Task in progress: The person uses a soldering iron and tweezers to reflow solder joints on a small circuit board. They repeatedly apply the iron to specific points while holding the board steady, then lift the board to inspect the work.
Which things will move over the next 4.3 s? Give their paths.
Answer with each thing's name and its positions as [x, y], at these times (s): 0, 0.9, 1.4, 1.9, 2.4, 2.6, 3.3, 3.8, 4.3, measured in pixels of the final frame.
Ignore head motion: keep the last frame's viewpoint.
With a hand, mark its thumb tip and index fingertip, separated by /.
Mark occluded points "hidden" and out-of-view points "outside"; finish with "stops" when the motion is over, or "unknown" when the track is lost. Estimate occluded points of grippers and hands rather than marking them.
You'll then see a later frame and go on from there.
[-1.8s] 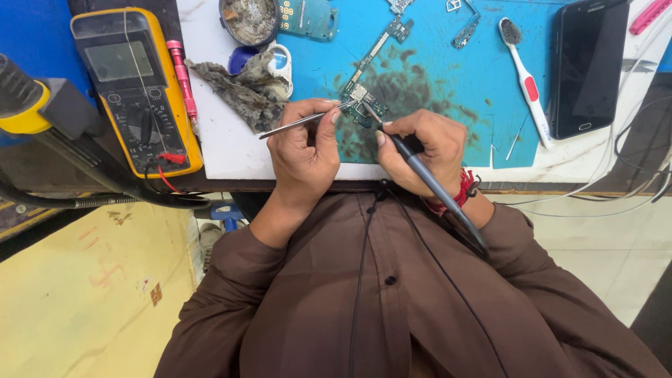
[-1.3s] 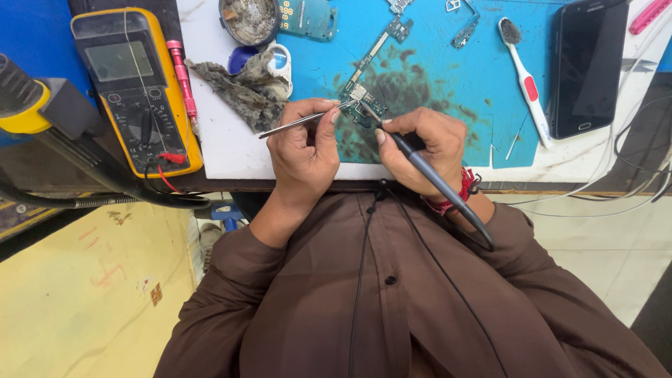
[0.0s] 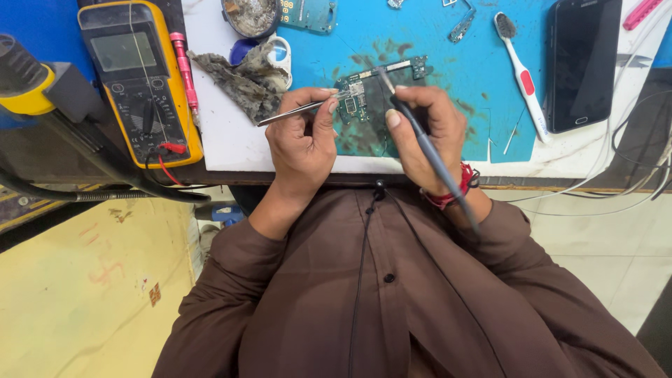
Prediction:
grey-handled soldering iron: [424, 144] [429, 147] [429, 146] [429, 146] [407, 90] [411, 106] [430, 141] [422, 143] [421, 140]
metal tweezers: [300, 109] [304, 109] [304, 110] [304, 110] [302, 109] [301, 110] [316, 98] [314, 88] [316, 88]
left hand: [333, 101]/[325, 93] [334, 101]/[328, 94] [336, 100]/[328, 95] [335, 99]/[327, 94] [335, 101]/[327, 95] [333, 102]/[324, 96] [345, 92]/[340, 85] [342, 79]/[337, 74] [345, 81]/[339, 76]
right hand: [392, 110]/[401, 95] [392, 121]/[400, 117] [392, 120]/[400, 115] [392, 121]/[401, 114] [396, 82]/[395, 51] [392, 86]/[399, 64] [400, 110]/[411, 103] [391, 114]/[403, 111] [391, 110]/[402, 107]

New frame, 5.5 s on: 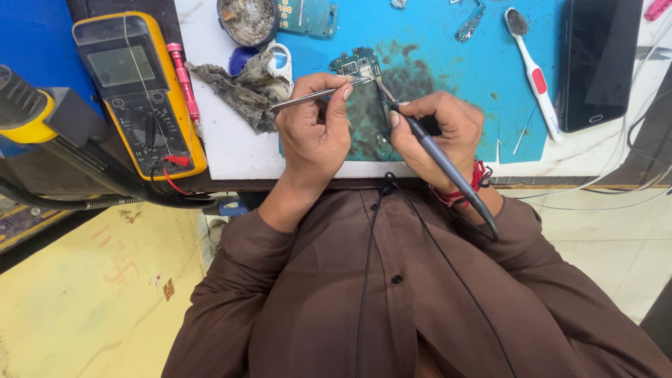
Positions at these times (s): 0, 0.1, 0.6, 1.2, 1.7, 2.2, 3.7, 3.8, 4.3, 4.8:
metal tweezers: [317, 94] [317, 95] [317, 94] [317, 94] [263, 102] [194, 54] [289, 96] [308, 95] [316, 91] [320, 91]
left hand: [347, 86]/[340, 81] [347, 86]/[340, 81] [347, 86]/[340, 81] [345, 85]/[340, 82] [304, 82]/[295, 71] [222, 33]/[212, 24] [327, 84]/[320, 81] [342, 85]/[337, 80] [346, 83]/[340, 80] [350, 83]/[344, 80]
right hand: [397, 113]/[408, 110] [396, 112]/[407, 111] [397, 113]/[407, 110] [397, 113]/[406, 109] [399, 110]/[412, 106] [397, 112]/[410, 106] [401, 108]/[414, 100] [401, 107]/[416, 99] [402, 110]/[415, 104] [398, 111]/[411, 107]

